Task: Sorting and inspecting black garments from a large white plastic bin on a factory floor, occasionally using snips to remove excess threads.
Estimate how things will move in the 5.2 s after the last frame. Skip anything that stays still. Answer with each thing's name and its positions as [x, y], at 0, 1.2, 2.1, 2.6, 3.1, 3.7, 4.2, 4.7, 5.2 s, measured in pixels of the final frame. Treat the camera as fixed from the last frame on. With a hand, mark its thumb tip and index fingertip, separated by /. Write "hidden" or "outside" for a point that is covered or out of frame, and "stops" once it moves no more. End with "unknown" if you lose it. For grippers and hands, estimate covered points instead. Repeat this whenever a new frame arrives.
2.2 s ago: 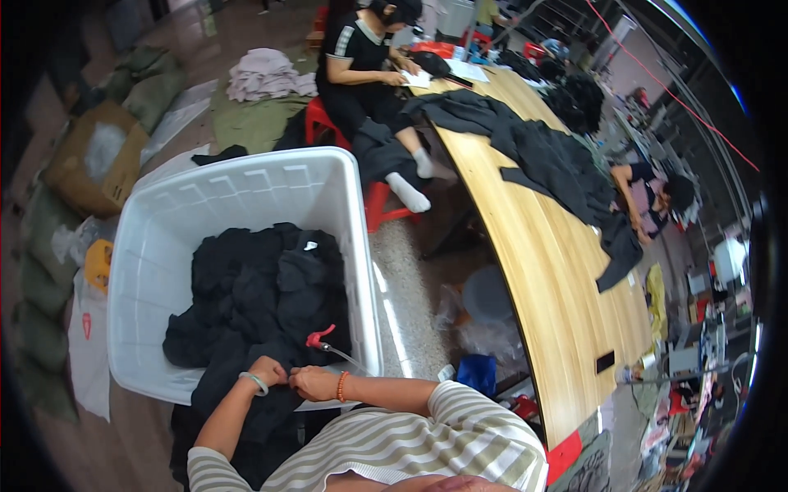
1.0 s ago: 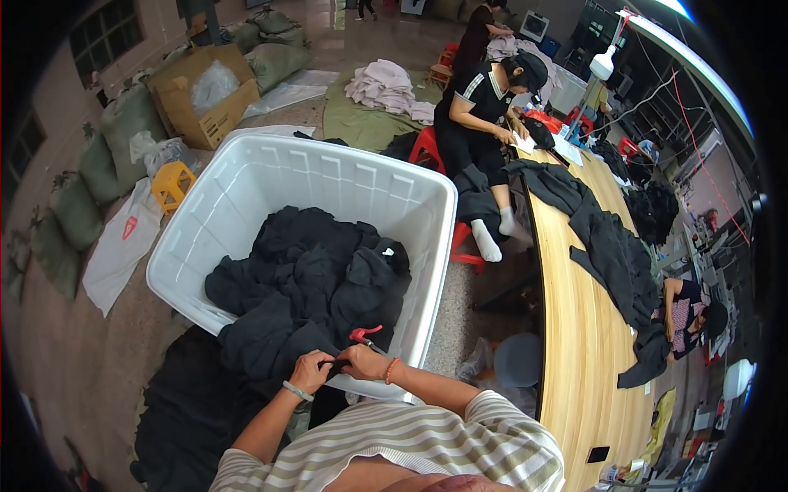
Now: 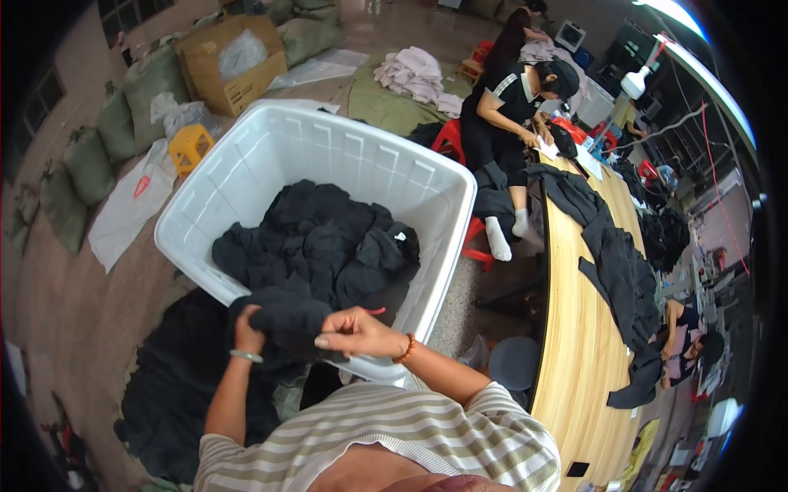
black garment: [286, 325] [170, 340] hidden hidden hidden hidden hidden hidden hidden
black garment: hidden hidden [309, 256] [276, 263] [269, 215] [375, 196] [494, 237] [547, 263] [515, 231]
left hand: [257, 328]/[253, 312] [206, 324]/[188, 308] [239, 305]/[244, 296] [274, 277]/[270, 258] [160, 206]/[164, 204] [326, 244]/[328, 206] [396, 275]/[378, 230] [414, 327]/[430, 306] [380, 283]/[378, 273]
right hand: [319, 343]/[327, 348] [333, 287]/[338, 283] [315, 254]/[329, 249] [266, 259]/[261, 240] [370, 146]/[354, 129] [366, 124]/[344, 108] [660, 127]/[647, 105] [713, 149]/[706, 117] [658, 110]/[649, 80]

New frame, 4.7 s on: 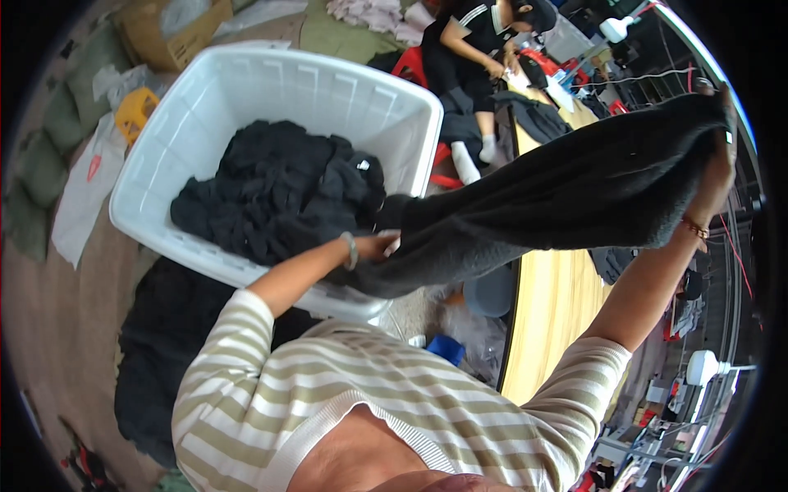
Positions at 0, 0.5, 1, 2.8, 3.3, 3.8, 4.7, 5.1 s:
black garment: [536, 203] [508, 169] [435, 136] [498, 167] [475, 167] [319, 151] [219, 299] [213, 295]
left hand: [393, 263]/[408, 241] [358, 221]/[355, 210] [313, 222]/[313, 178] [410, 199]/[401, 147] [344, 165]/[335, 168] [128, 62]/outside [168, 370]/[175, 377] [161, 371]/[169, 379]
right hand: [718, 132]/[714, 101] [668, 78]/[663, 48] [595, 64]/[593, 46] [650, 75]/[651, 54] [695, 103]/[702, 98] [487, 20]/[489, 13] [301, 281]/[290, 271] [268, 239]/[269, 227]

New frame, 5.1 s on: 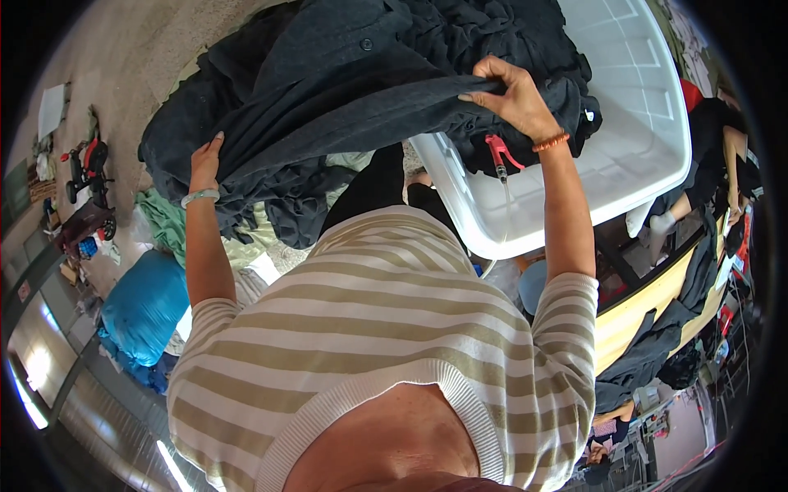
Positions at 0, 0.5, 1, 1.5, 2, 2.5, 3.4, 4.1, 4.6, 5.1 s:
black garment: [345, 92] [334, 91] [327, 98] [330, 90] [402, 47] [384, 40] [386, 46] [378, 48] [390, 52] [393, 47]
left hand: [219, 132]/[224, 141] [230, 132]/[222, 152] [225, 129]/[221, 142] [224, 118]/[221, 122] [356, 52]/[355, 41] [368, 73]/[367, 72] [366, 81]/[369, 77] [399, 63]/[405, 56] [406, 28]/[404, 32] [392, 62]/[391, 55]
right hand: [467, 96]/[479, 86] [414, 70]/[406, 56] [385, 90]/[378, 83] [395, 84]/[390, 73] [370, 84]/[369, 76] [374, 87]/[378, 70] [386, 89]/[382, 83] [405, 104]/[401, 97] [416, 93]/[414, 86] [398, 95]/[398, 82]

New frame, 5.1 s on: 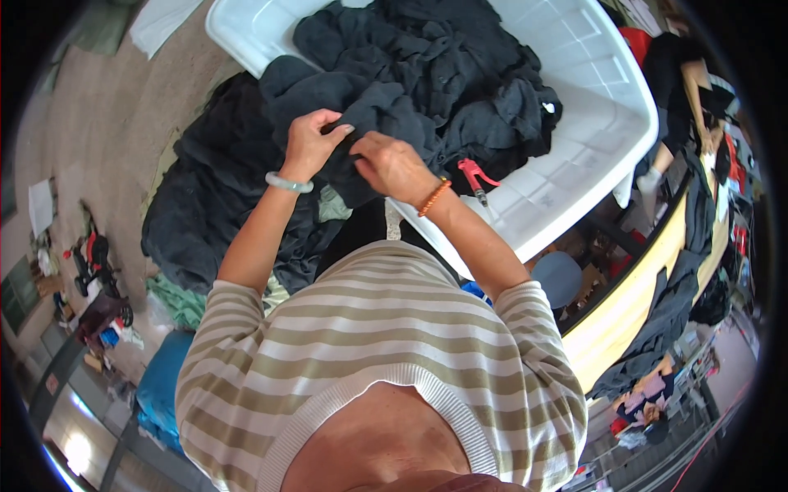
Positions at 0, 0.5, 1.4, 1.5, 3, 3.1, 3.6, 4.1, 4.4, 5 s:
left hand: [348, 130]/[346, 122] [348, 135]/[348, 127] [341, 139]/[345, 124] [341, 140]/[344, 126] [340, 162]/[345, 155] [343, 165]/[347, 156] [358, 146]/[358, 143] [359, 154]/[360, 151] [357, 164]/[361, 157] [347, 169]/[341, 167]
right hand: [362, 163]/[358, 152] [364, 165]/[358, 148] [357, 172]/[354, 161] [356, 173]/[353, 162] [356, 174]/[356, 170] [360, 174]/[361, 169] [372, 167]/[372, 157] [370, 166]/[374, 156] [371, 170]/[376, 159] [368, 180]/[371, 169]

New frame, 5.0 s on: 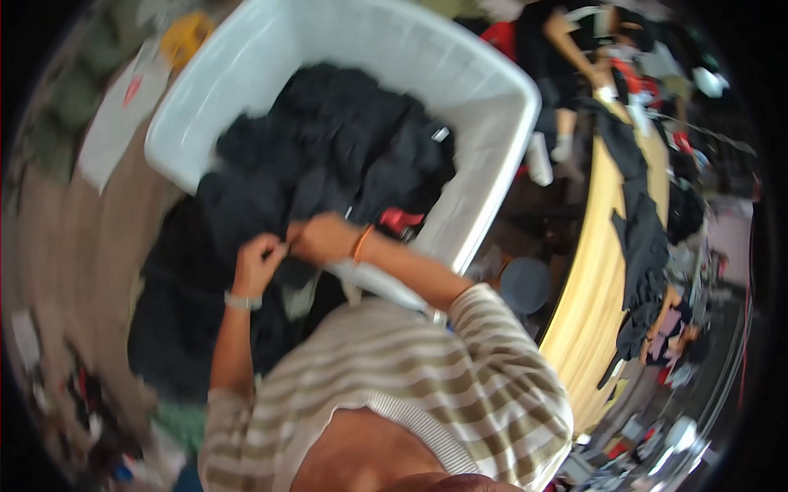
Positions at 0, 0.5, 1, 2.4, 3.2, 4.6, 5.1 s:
black garment: [271, 209] [249, 228] [289, 194] [279, 197] [286, 208] [296, 204] [289, 187]
left hand: [279, 249]/[275, 249] [255, 256]/[253, 255] [297, 219]/[295, 218] [299, 237]/[301, 230] [266, 258]/[267, 253] [317, 218]/[316, 217] [315, 217]/[318, 214]
right hand: [299, 253]/[300, 244] [317, 252]/[321, 248] [321, 232]/[323, 227] [310, 236]/[310, 226] [322, 245]/[321, 235] [335, 231]/[334, 228] [332, 224]/[329, 216]

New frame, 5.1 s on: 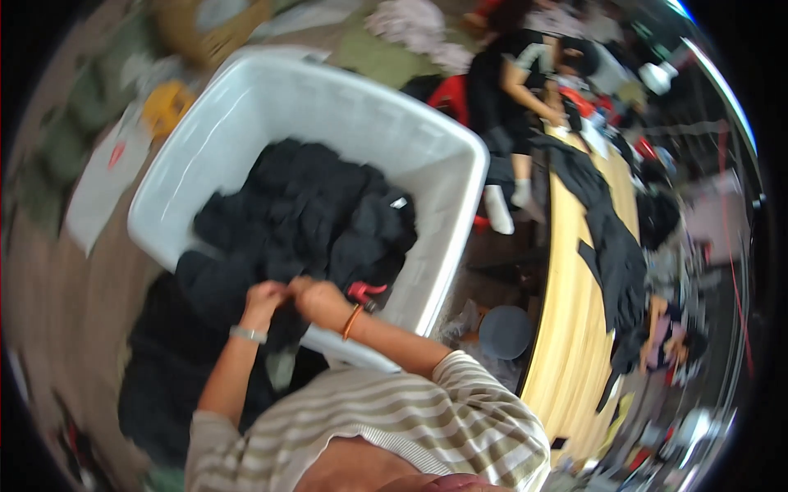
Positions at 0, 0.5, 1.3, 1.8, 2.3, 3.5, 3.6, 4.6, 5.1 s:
black garment: [246, 283] [184, 350] [180, 381] [173, 336] [149, 344] [163, 319] hidden hidden hidden
black garment: hidden hidden hidden hidden hidden [233, 270] [214, 287] [313, 253] [320, 221]
left hand: [284, 294]/[286, 292] [302, 309]/[303, 300] [287, 328]/[264, 294] [107, 387]/[99, 387] [138, 403]/[121, 399] [226, 294]/[207, 284] [158, 308]/[149, 288] [290, 257]/[287, 239] [115, 173]/[116, 161]
right hand: [299, 301]/[295, 294] [312, 304]/[305, 295] [295, 299]/[304, 306] [329, 269]/[330, 266] [321, 273]/[327, 268] [253, 326]/[248, 324] [264, 308]/[271, 317] [317, 184]/[289, 179] [568, 72]/[569, 55]

